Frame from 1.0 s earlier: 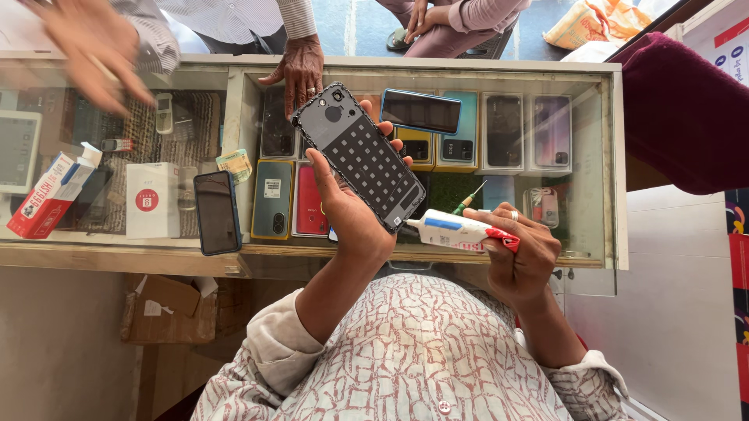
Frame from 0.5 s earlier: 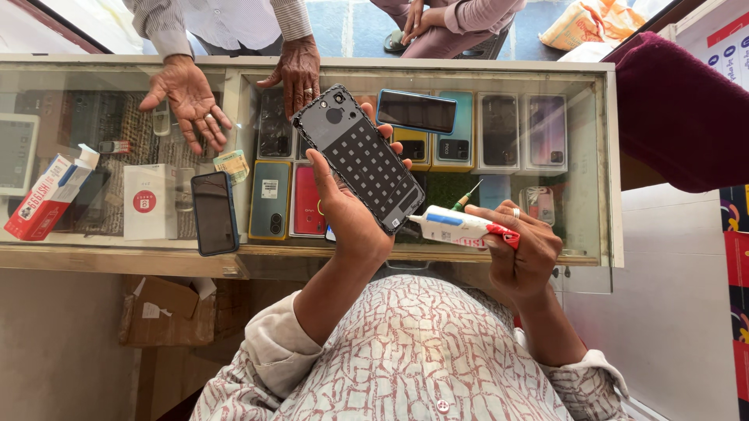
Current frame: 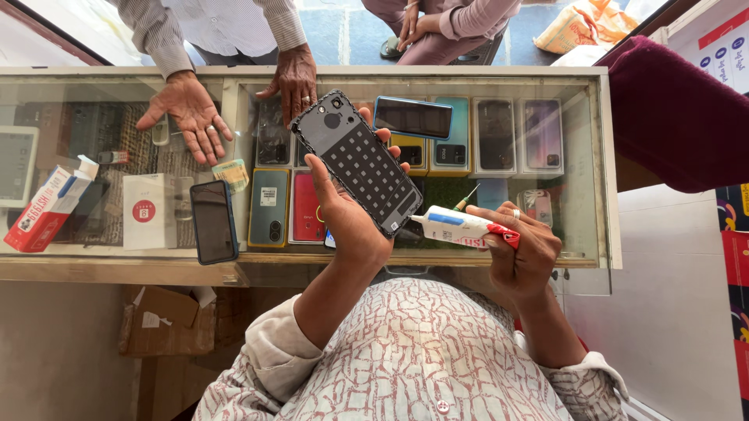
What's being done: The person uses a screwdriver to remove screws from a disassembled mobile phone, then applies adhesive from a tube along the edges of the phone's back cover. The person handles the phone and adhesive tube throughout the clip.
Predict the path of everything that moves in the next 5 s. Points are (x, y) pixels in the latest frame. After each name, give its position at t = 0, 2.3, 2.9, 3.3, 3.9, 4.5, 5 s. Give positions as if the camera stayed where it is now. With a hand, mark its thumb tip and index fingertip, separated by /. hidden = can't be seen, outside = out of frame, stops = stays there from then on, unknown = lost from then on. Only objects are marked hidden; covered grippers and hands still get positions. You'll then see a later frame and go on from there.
black phone back cover: (356, 164) (422, 202) stops
white and red adhesive tube: (466, 229) (552, 212) (491, 191) (461, 171) (457, 172) (457, 174) (465, 175)
right hand: (486, 228)/(476, 209) (591, 223)/(559, 212) (525, 182)/(491, 176) (488, 149)/(459, 157) (481, 150)/(450, 164) (481, 151)/(449, 163) (489, 150)/(454, 158)

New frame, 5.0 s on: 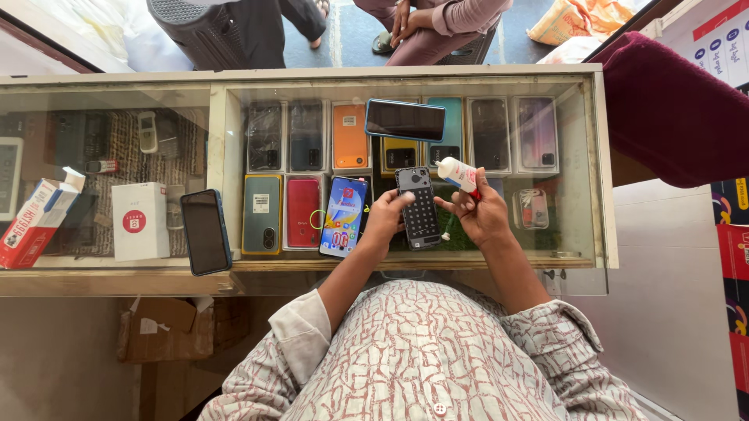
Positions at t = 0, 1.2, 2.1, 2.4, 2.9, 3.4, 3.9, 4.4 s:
black phone back cover: (418, 208) (387, 175) (469, 186) (452, 190) (369, 188) (338, 182) (370, 179) (399, 180)
white and red adhesive tube: (460, 177) (499, 185) (554, 174) (544, 173) (472, 181) (448, 184) (478, 185) (500, 182)
left hand: (415, 186)/(416, 181) (315, 150)/(391, 133) (380, 153)/(462, 122) (366, 152)/(448, 124) (300, 142)/(385, 122) (278, 133)/(364, 120) (298, 135)/(388, 116) (321, 137)/(409, 114)
right hand: (483, 151)/(448, 160) (534, 180)/(495, 182) (596, 171)/(556, 168) (579, 163)/(545, 160) (503, 176)/(478, 173) (474, 179)/(454, 175) (505, 177)/(481, 167) (525, 175)/(502, 162)

